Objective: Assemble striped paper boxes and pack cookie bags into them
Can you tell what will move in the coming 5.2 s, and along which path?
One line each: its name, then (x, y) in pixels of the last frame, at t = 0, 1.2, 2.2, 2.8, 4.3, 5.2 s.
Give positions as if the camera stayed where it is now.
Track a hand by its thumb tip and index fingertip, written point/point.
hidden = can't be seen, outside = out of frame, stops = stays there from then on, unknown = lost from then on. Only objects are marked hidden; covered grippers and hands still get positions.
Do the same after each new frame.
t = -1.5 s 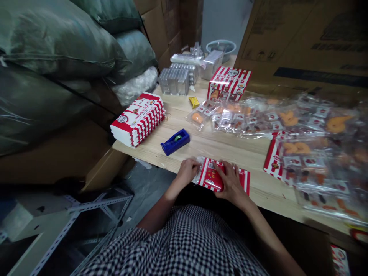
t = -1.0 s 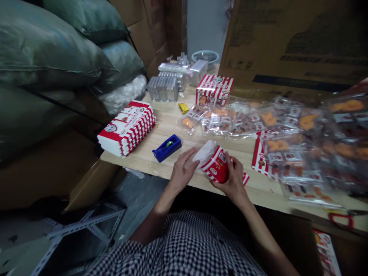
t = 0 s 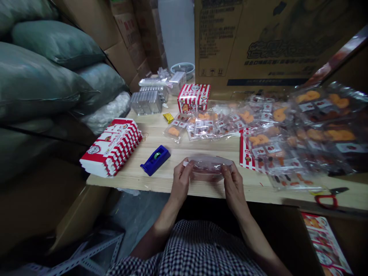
red and white striped paper box: (207, 168) (206, 167) (208, 166) (201, 212) stops
left hand: (193, 163)/(194, 169) (194, 160)/(198, 159) (195, 153)/(199, 151) (192, 180)/(193, 174) (201, 183)/(200, 181) (195, 184)/(201, 180)
right hand: (224, 166)/(218, 164) (223, 162)/(222, 164) (225, 155)/(220, 152) (212, 181)/(211, 175) (207, 181)/(207, 181) (209, 184)/(206, 181)

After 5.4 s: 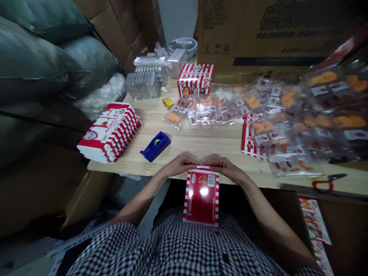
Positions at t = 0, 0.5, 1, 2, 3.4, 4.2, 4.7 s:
red and white striped paper box: (202, 196) (201, 196) (201, 198) (200, 198) (197, 191) (193, 191) (191, 187)
left hand: (198, 168)/(203, 166) (199, 169)/(200, 168) (193, 176)/(200, 170) (190, 176)/(192, 173) (193, 179)/(194, 176) (186, 173)/(187, 172) (188, 169)/(189, 166)
right hand: (209, 169)/(204, 165) (208, 169)/(206, 168) (213, 177)/(205, 170) (209, 178)/(202, 171) (210, 181)/(207, 180) (203, 179)/(199, 174) (199, 171)/(193, 168)

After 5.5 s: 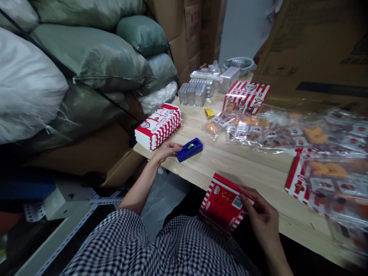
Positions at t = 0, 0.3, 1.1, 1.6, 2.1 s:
red and white striped paper box: (223, 203) (233, 190) (244, 178) (240, 173) (237, 173)
left hand: (183, 149)/(182, 151) (175, 154)/(175, 156) (195, 163)/(196, 162) (242, 175)/(223, 148) (238, 171)/(231, 154)
right hand: (243, 197)/(240, 191) (260, 191)/(263, 183) (260, 188)/(258, 180) (247, 185)/(246, 184) (251, 184)/(245, 173)

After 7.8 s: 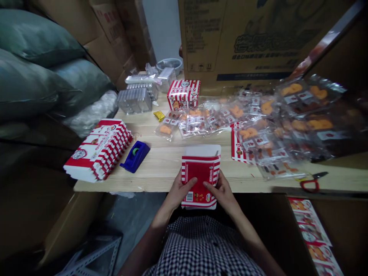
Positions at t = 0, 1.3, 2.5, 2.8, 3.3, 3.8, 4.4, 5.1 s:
red and white striped paper box: (200, 178) (198, 188) (198, 197) (199, 203) (194, 197) (194, 198) (195, 200) (192, 201)
left hand: (197, 178)/(195, 168) (192, 192)/(191, 178) (182, 170)/(183, 163) (182, 176)/(185, 180) (182, 168)/(178, 158) (182, 169)/(184, 161) (183, 170)/(185, 166) (185, 171)/(189, 165)
right hand: (206, 183)/(208, 171) (210, 194)/(211, 173) (207, 170)/(204, 164) (206, 176)/(202, 173) (206, 168)/(207, 155) (204, 170)/(208, 163) (205, 171)/(205, 170) (201, 172)/(197, 163)

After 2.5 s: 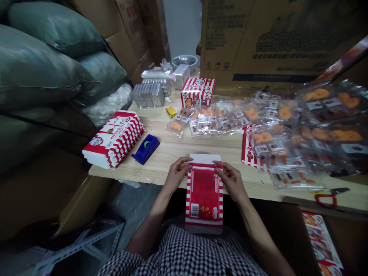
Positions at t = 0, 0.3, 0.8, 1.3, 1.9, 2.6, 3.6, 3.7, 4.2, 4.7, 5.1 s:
red and white striped paper box: (205, 195) (205, 201) (201, 195) (200, 196) (201, 197) (199, 198) (200, 201) stops
left hand: (191, 166)/(192, 160) (190, 173)/(192, 177) (191, 165)/(187, 155) (191, 166)/(193, 158) (191, 167)/(193, 164) (194, 168)/(198, 163) (190, 173)/(196, 169) (191, 176)/(196, 170) (189, 172)/(195, 174) (197, 172)/(199, 172) (198, 170)/(197, 176)
right hand: (216, 169)/(213, 163) (215, 176)/(210, 172) (215, 168)/(217, 155) (213, 169)/(217, 163) (214, 170)/(214, 169) (210, 170)/(206, 162) (214, 175)/(208, 171) (213, 176)/(207, 171) (210, 176)/(204, 175) (210, 171)/(205, 171) (210, 171)/(204, 172)

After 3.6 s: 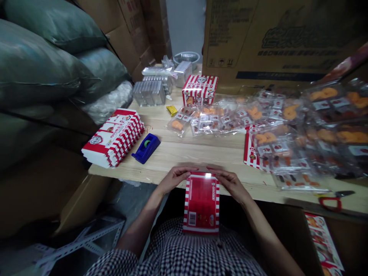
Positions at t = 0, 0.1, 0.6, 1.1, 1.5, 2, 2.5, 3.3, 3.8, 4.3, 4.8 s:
red and white striped paper box: (202, 203) (201, 203) (200, 204) (202, 203) (202, 204) (201, 206) (202, 191) (196, 191) (194, 195) (196, 181) (193, 169)
blue tape dispenser: (146, 148) (146, 148) (146, 148) (146, 148) (146, 148) (146, 148) (146, 148) (147, 148) (153, 151) stops
left hand: (192, 174)/(197, 169) (193, 177)/(197, 170) (191, 172)/(196, 175) (199, 173)/(201, 173) (200, 171)/(198, 177) (199, 176)/(201, 179) (191, 180)/(193, 170) (143, 151)/(138, 152) (148, 155)/(144, 158) (139, 160)/(141, 162) (157, 165)/(159, 164)
right hand: (217, 176)/(210, 171) (215, 177)/(209, 172) (212, 178)/(206, 176) (212, 172)/(206, 172) (212, 172)/(206, 173) (215, 181)/(207, 178) (222, 190)/(214, 182) (216, 185)/(212, 177) (215, 189)/(212, 181) (221, 180)/(220, 170) (213, 175)/(207, 166)

